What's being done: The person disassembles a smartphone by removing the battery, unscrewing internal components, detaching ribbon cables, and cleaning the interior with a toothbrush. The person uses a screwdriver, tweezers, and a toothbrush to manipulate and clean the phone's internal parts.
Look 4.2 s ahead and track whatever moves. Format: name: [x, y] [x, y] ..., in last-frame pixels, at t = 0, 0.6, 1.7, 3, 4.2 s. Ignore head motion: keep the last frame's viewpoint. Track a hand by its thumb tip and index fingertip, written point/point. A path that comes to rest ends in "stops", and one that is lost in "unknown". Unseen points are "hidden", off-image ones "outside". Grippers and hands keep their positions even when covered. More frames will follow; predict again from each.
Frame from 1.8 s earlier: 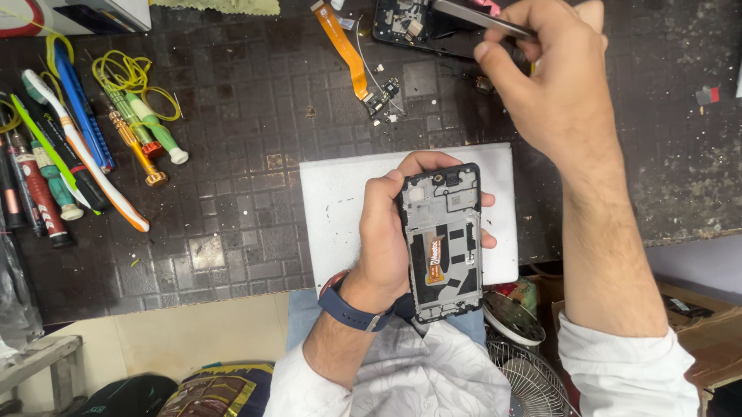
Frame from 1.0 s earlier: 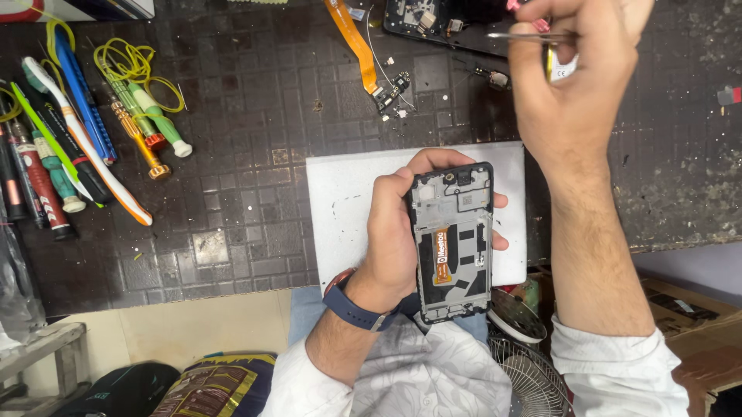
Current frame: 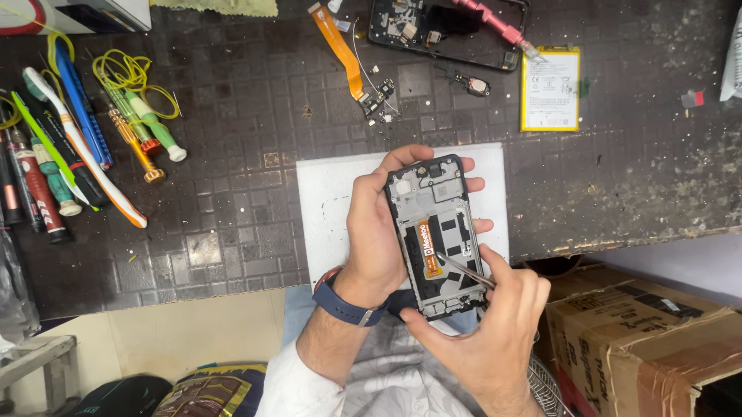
phone midframe with orange label: [436, 237] [475, 241] [433, 209] [426, 216] [426, 216]
metal tweezers: [473, 275] [516, 266] [479, 221] [612, 142] [624, 97]
white and orange toothbrush: [88, 154] [88, 154] [88, 154] [82, 157] [563, 323]
left hand: [386, 168]/[431, 156] [327, 176]/[393, 156] [338, 249]/[323, 211] [114, 218]/[111, 232] [472, 334]/[460, 319]
right hand: [409, 311]/[488, 248] [462, 300]/[520, 244] [453, 265]/[476, 192] [604, 191]/[608, 182] [490, 312]/[495, 283]

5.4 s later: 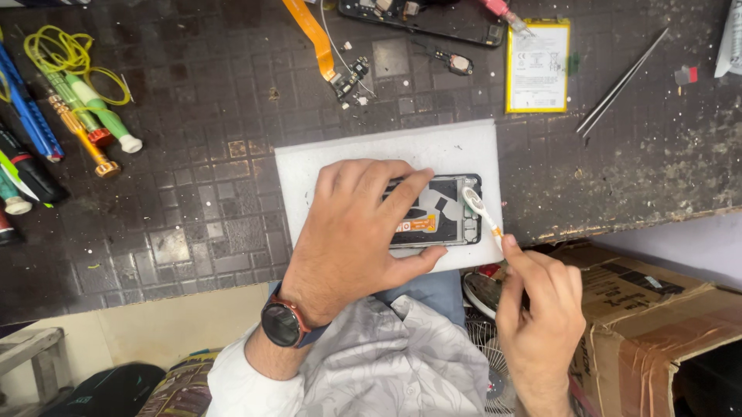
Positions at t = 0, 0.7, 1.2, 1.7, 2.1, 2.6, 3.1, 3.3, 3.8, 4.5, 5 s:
white and orange toothbrush: [508, 249] [524, 253] [520, 242] [518, 224] [526, 219] [547, 223] [582, 219] [518, 231] [530, 235] [547, 269] [532, 244]
right hand: [513, 274]/[509, 245] [528, 271]/[524, 243] [533, 267]/[524, 243] [534, 250]/[524, 223] [550, 243]/[535, 220] [565, 238]/[549, 221] [579, 236]/[571, 218] [546, 248]/[533, 228] [544, 258]/[530, 232] [542, 281]/[543, 263] [543, 258]/[539, 243]

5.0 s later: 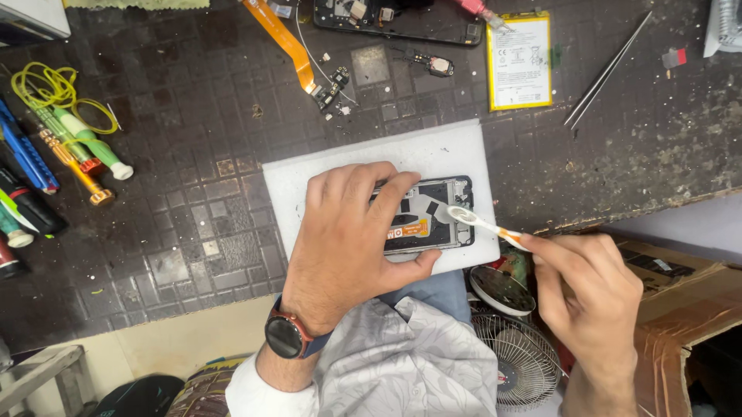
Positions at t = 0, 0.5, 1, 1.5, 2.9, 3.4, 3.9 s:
white and orange toothbrush: [525, 243] [537, 226] [567, 216] [564, 227] [542, 218] [503, 220] [469, 198]
left hand: [433, 254]/[410, 178] [431, 252]/[409, 178] [432, 254]/[409, 178] [433, 255]/[410, 180] [433, 255]/[410, 179] [433, 258]/[408, 180] [376, 291]/[331, 211]
right hand: [543, 254]/[537, 239] [560, 237]/[548, 228] [575, 228]/[566, 219] [573, 235]/[566, 228] [560, 224]/[552, 217] [514, 230]/[513, 210] [492, 231]/[464, 193]

